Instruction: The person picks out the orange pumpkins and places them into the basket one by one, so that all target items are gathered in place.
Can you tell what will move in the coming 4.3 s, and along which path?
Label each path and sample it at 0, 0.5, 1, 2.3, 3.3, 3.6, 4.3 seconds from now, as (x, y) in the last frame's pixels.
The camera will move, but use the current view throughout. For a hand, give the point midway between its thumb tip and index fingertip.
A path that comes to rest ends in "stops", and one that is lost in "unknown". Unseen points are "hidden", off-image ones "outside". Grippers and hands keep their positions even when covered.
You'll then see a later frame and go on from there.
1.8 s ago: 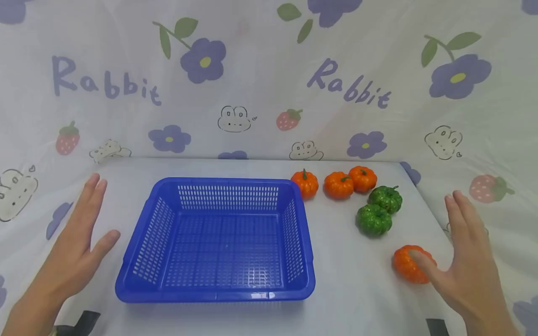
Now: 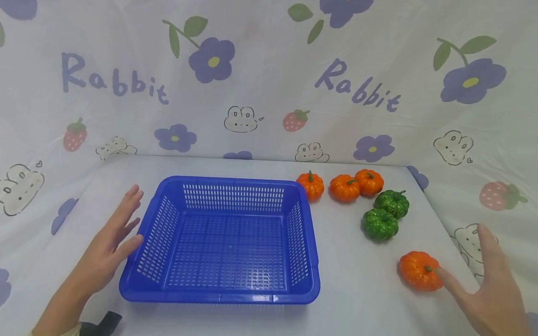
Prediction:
left hand: (159, 209) (167, 213) (174, 217) (175, 223) (175, 222) unknown
right hand: (446, 239) (441, 243) (434, 245) (419, 252) (410, 257) stops

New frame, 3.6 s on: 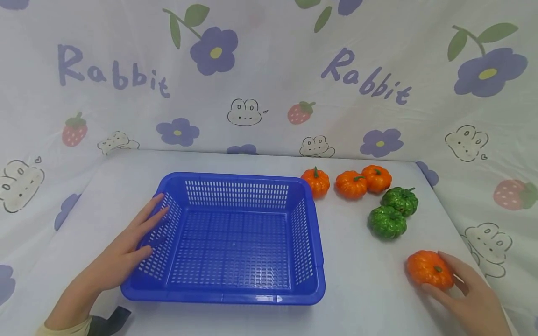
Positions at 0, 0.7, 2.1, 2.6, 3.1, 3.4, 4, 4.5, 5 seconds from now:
orange pumpkin: (430, 271) (430, 271) (424, 262) (421, 261) (416, 258) (412, 254) (398, 240) (388, 235) (380, 227)
right hand: (419, 257) (420, 257) (413, 249) (411, 249) (406, 246) (402, 243) (389, 230) (382, 227) (375, 221)

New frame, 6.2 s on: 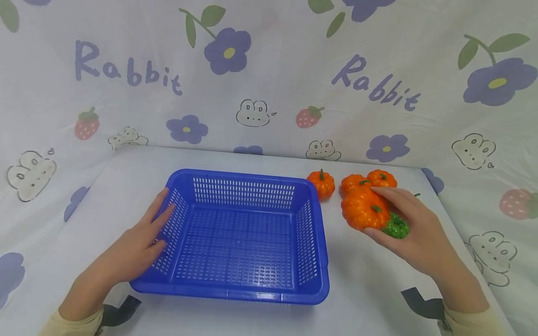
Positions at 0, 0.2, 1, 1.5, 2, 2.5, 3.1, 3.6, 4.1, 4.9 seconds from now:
orange pumpkin: (366, 209) (363, 207) (351, 202) (341, 199) (335, 197) (328, 195) (316, 193) (304, 192) (294, 192) (286, 190)
right hand: (363, 207) (361, 204) (351, 199) (341, 197) (336, 194) (330, 193) (319, 191) (308, 191) (298, 191) (290, 189)

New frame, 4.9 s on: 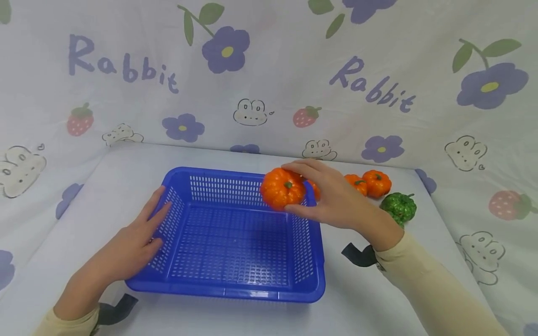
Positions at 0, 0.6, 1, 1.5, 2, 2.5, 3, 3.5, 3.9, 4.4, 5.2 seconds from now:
orange pumpkin: (283, 189) (276, 188) (271, 187) (264, 187) (259, 187) (252, 188) (246, 189) (243, 189) (240, 188) (236, 189) (226, 190)
right hand: (287, 188) (281, 187) (277, 186) (270, 186) (265, 185) (258, 186) (253, 187) (250, 188) (248, 186) (243, 187) (235, 189)

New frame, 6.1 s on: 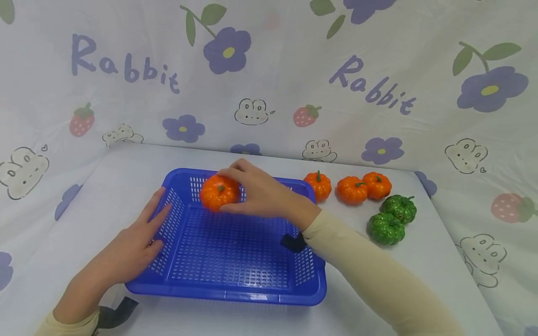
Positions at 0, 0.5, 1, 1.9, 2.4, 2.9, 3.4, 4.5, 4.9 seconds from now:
orange pumpkin: (220, 193) (216, 196) (212, 200) (209, 203) (207, 207) (206, 213) (206, 217) stops
right hand: (229, 191) (225, 194) (221, 197) (218, 199) (217, 203) (216, 208) (216, 212) stops

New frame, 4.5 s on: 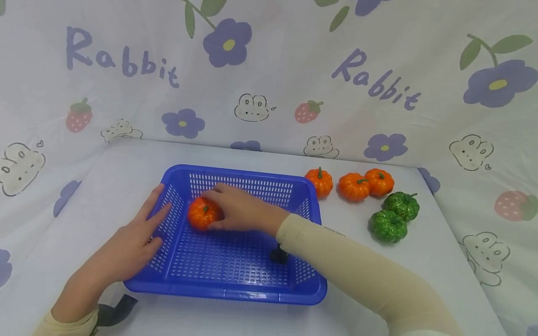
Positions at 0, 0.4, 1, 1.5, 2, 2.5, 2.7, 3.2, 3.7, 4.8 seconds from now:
right hand: (215, 209) (215, 208) (218, 200) (219, 193) (223, 187) (227, 183) (230, 182) (240, 176) (249, 171) (270, 164)

